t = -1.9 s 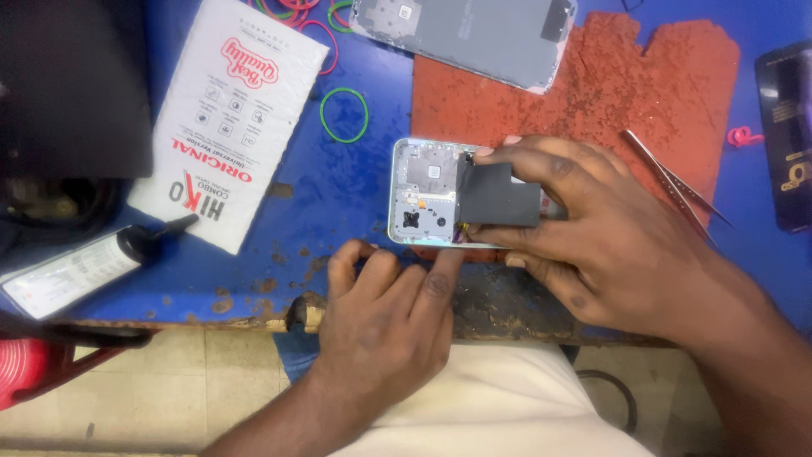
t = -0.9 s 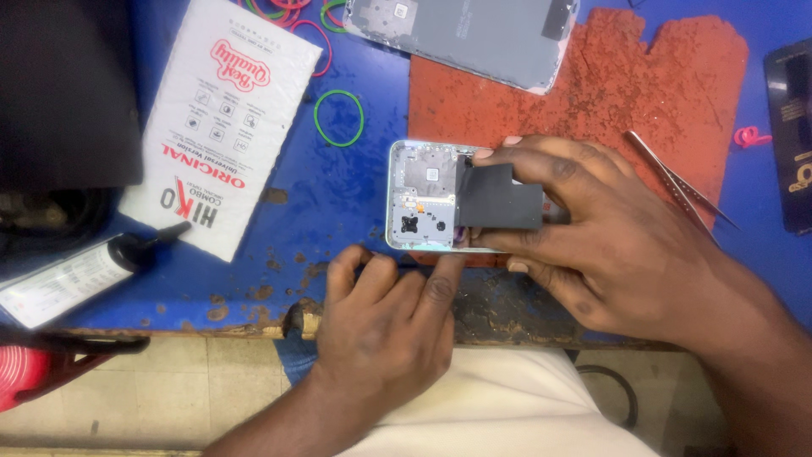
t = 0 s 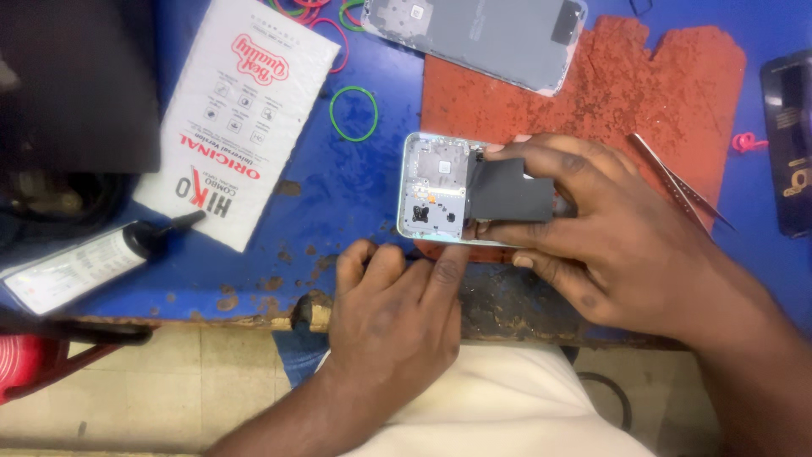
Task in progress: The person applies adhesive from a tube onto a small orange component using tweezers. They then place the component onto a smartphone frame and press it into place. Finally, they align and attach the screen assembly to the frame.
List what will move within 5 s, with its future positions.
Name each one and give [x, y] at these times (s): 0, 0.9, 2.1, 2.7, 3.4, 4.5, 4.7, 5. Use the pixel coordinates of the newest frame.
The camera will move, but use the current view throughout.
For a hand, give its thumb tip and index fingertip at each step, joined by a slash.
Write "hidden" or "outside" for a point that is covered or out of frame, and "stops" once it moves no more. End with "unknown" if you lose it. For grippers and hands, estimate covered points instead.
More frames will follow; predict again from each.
left hand: [446, 289]/[458, 232] [379, 255]/[391, 210] [418, 234]/[430, 167] [416, 227]/[440, 152] [436, 224]/[443, 140] [435, 214]/[449, 140] stops
right hand: [525, 267]/[484, 238] [529, 275]/[573, 244] [523, 266]/[563, 215] [520, 262]/[555, 202] [533, 256]/[571, 187] [591, 176]/[556, 147] [585, 178]/[554, 150] [530, 247]/[547, 175]

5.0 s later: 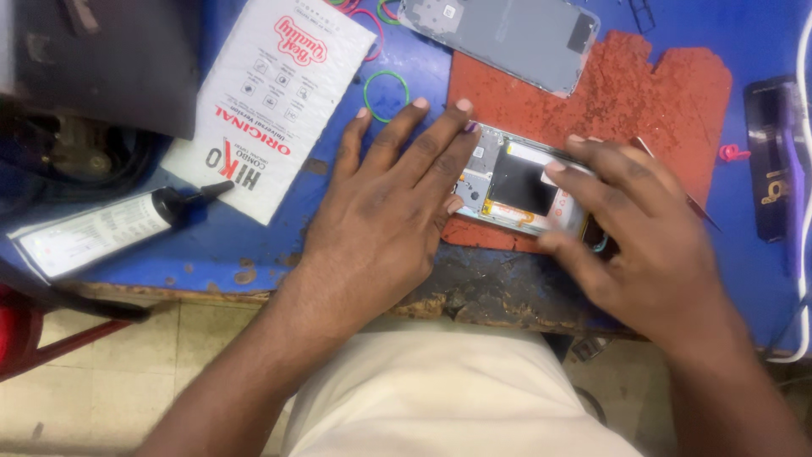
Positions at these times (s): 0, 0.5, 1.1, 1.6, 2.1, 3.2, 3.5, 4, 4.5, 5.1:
opened smartphone with light blue frame: [516, 185] [527, 201] [558, 168] [554, 166] [558, 161] [560, 162] [560, 163] [567, 170] [559, 167] [556, 167]
left hand: [446, 201]/[463, 135] [476, 250]/[488, 176] [527, 168]/[527, 138] [530, 169]/[528, 135] [537, 156]/[533, 122] [539, 159]/[559, 136] [541, 162]/[560, 138] [536, 166]/[553, 141] stops
right hand: [534, 236]/[555, 167] [562, 254]/[573, 215] [614, 177]/[616, 139] [601, 173]/[637, 132] [620, 148]/[652, 132] [586, 170]/[595, 166] [590, 176]/[601, 165] [607, 176]/[620, 170] [614, 178]/[588, 166] [602, 181]/[586, 171]

